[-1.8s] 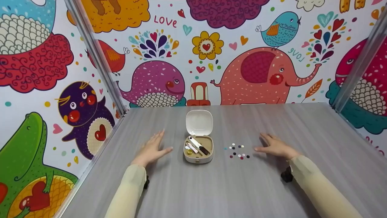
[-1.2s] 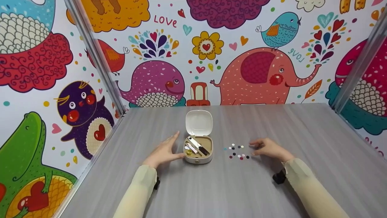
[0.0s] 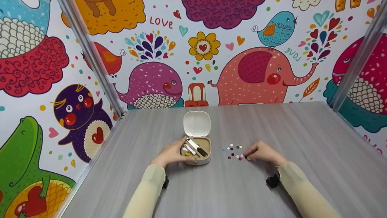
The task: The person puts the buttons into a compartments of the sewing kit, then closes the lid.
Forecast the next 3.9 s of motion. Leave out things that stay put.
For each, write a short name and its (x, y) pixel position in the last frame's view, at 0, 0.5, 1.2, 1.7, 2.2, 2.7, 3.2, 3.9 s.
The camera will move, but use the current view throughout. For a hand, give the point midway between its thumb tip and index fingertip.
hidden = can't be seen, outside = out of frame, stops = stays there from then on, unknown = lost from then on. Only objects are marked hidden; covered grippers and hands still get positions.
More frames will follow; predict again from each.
black button: (246, 157) (246, 157) (247, 157) (248, 154) (248, 148) (246, 145) (240, 144) (234, 142)
right hand: (246, 160) (245, 161) (249, 160) (249, 156) (249, 150) (246, 147) (240, 145) (234, 144)

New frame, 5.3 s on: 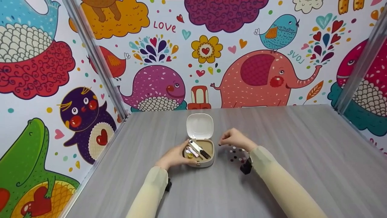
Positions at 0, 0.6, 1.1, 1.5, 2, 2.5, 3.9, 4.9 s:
black button: (220, 145) (215, 146) (212, 150) stops
right hand: (220, 146) (215, 148) (212, 151) (211, 153) (210, 154) (229, 145) (244, 153) (247, 147)

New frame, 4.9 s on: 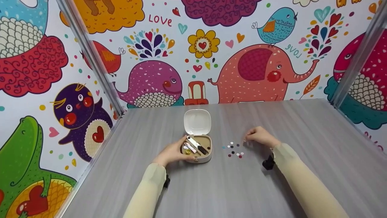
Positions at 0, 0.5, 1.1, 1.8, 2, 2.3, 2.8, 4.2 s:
pale yellow button: (245, 140) (244, 136) (239, 137) (228, 137) (225, 138) (220, 139) (215, 140) (206, 144)
right hand: (245, 143) (244, 139) (240, 139) (228, 139) (225, 139) (220, 140) (215, 142) (207, 148)

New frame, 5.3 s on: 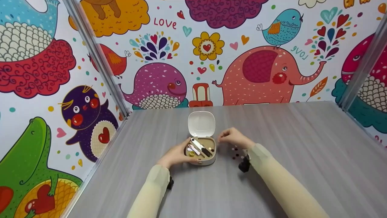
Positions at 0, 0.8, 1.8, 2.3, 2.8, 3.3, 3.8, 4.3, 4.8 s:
right hand: (218, 144) (240, 145) (242, 150) (244, 152) (244, 150) (245, 150) (243, 149) (241, 147) (237, 146)

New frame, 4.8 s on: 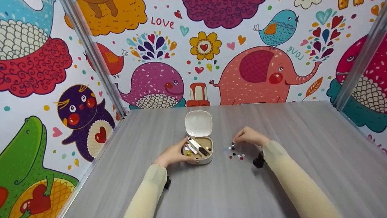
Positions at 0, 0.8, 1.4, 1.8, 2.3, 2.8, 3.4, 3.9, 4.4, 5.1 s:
dark grey button: (233, 143) (229, 142) (226, 143) (223, 143) (220, 144) (216, 144) (213, 144) (210, 144) stops
right hand: (234, 145) (230, 145) (226, 146) (225, 146) (221, 146) (217, 146) (213, 146) (211, 147) stops

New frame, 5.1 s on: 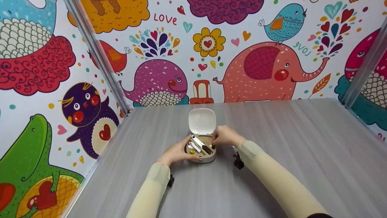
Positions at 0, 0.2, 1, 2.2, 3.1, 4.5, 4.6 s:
light pink button: (247, 154) (247, 154) (247, 154) (247, 154) (248, 153) (247, 140) (247, 140)
right hand: (214, 146) (214, 146) (237, 142) (246, 157) (249, 154) (247, 142) (246, 142)

